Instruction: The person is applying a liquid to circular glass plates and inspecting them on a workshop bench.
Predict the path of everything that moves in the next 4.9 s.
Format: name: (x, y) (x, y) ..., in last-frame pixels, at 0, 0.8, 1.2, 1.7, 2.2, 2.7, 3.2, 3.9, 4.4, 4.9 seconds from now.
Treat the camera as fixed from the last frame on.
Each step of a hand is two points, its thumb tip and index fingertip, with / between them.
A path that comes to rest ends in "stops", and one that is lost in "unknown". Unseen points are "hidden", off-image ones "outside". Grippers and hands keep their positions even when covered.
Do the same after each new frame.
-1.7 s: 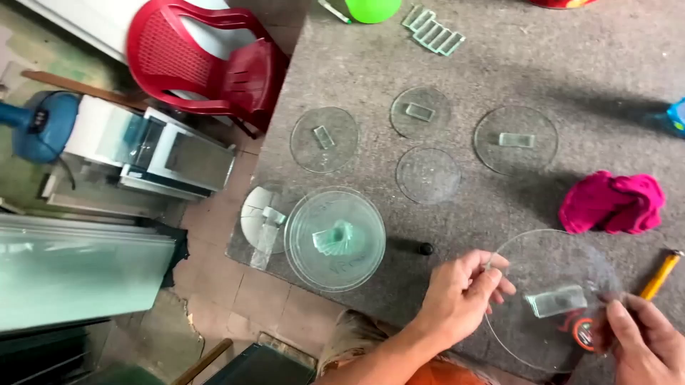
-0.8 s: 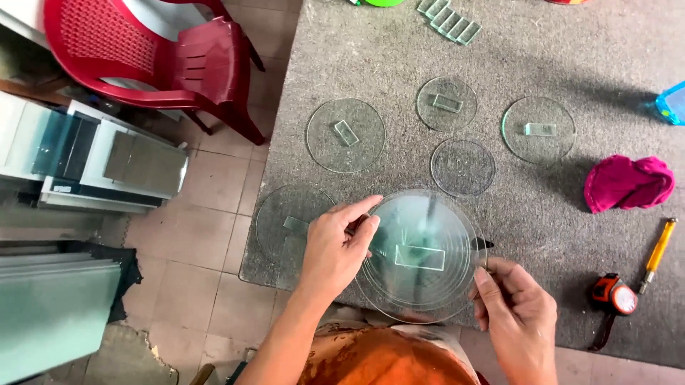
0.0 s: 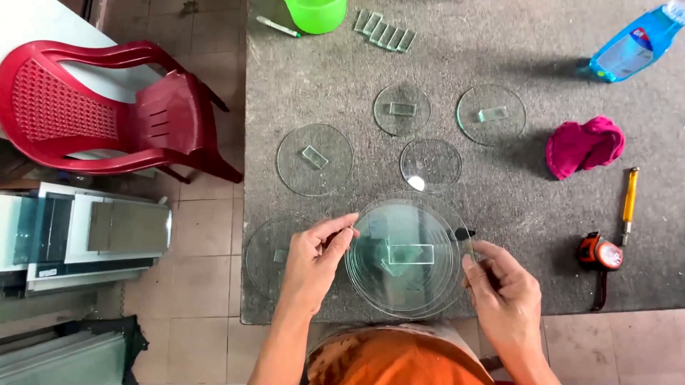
left hand: (352, 231)/(358, 215) (351, 242)/(356, 223) (351, 248)/(355, 225) (348, 248)/(348, 230) (351, 253)/(351, 234) (348, 250)/(347, 232) (350, 252)/(348, 228) (349, 259)/(350, 235) stops

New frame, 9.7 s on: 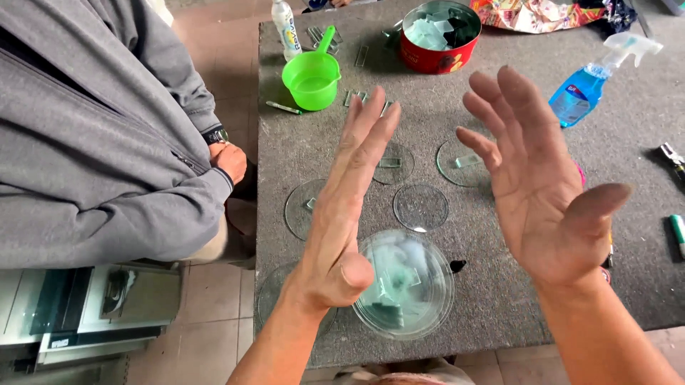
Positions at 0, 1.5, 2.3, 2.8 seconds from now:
left hand: (353, 273)/(394, 114) (445, 378)/(374, 357) (465, 366)/(405, 368) (458, 358)/(384, 359)
right hand: (625, 191)/(506, 79) (507, 321)/(502, 298) (488, 296)/(480, 266) (454, 279)/(450, 262)

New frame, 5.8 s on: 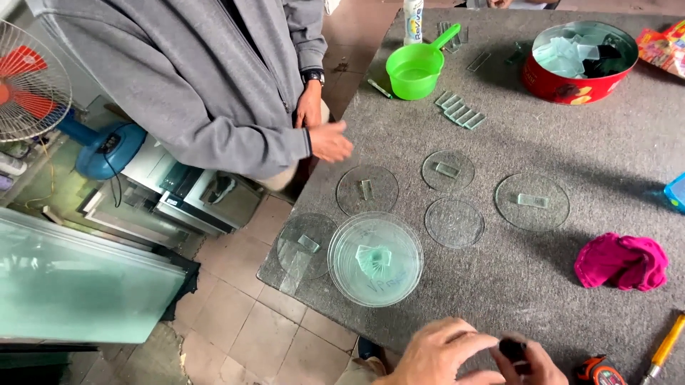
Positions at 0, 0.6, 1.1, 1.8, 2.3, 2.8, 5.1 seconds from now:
small black glue bottle: (514, 350) (520, 322) (507, 317) stops
black bottle cap: (506, 345) (527, 321) (516, 317) stops
left hand: (500, 377)/(495, 340) (327, 289)/(302, 251) (294, 250)/(318, 226) (302, 245)/(324, 223) (309, 243)/(328, 225) (319, 248)/(336, 231) unknown
right hand: (494, 350)/(502, 334) (504, 332)/(531, 316) (426, 270)/(435, 254) (407, 277)/(421, 259) (407, 277)/(422, 258) (408, 271)/(419, 253) (401, 280)/(419, 262)

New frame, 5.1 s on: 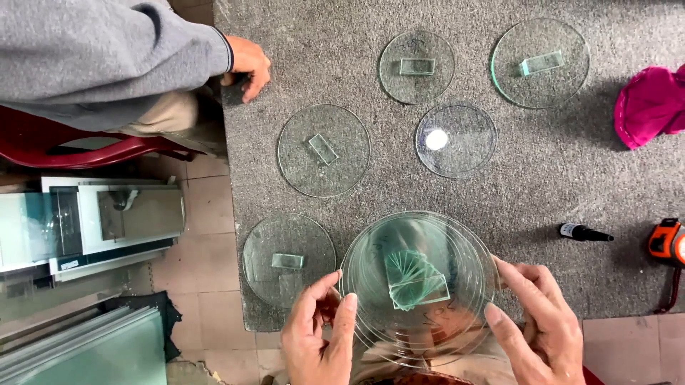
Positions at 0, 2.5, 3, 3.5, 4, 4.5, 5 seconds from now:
large round glass plate with rectangular block: (420, 291) hidden hidden (528, 272) stops
small black glue bottle: (577, 231) hidden hidden outside outside outside (499, 380)
black bottle cap: (603, 236) hidden hidden hidden outside outside outside

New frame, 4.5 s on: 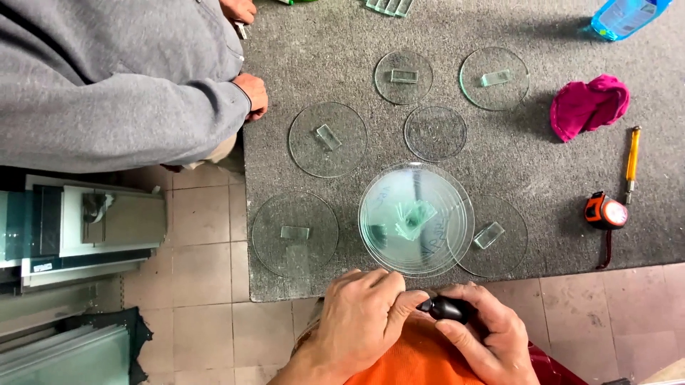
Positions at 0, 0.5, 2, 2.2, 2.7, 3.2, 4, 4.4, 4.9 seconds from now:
small black glue bottle: (449, 309) (468, 286) (444, 223) (442, 224) (441, 223) (442, 223) (467, 279) (514, 294) hidden
black bottle cap: (423, 306) (396, 273) (341, 254) (339, 255) (341, 257) (343, 258) (395, 272) (503, 288) hidden
left hand: (424, 295)/(392, 304) (378, 267)/(376, 293) (339, 264)/(333, 255) (338, 264)/(331, 255) (339, 266)/(335, 257) (341, 266)/(336, 257) (382, 269)/(382, 268) (497, 283)/(475, 290) unknown
right hand: (443, 322)/(445, 297) (465, 298)/(467, 276) (433, 229)/(439, 212) (431, 228)/(436, 213) (429, 227)/(434, 213) (429, 225)/(436, 213) (486, 287)/(473, 268) (511, 311)/(506, 288) unknown

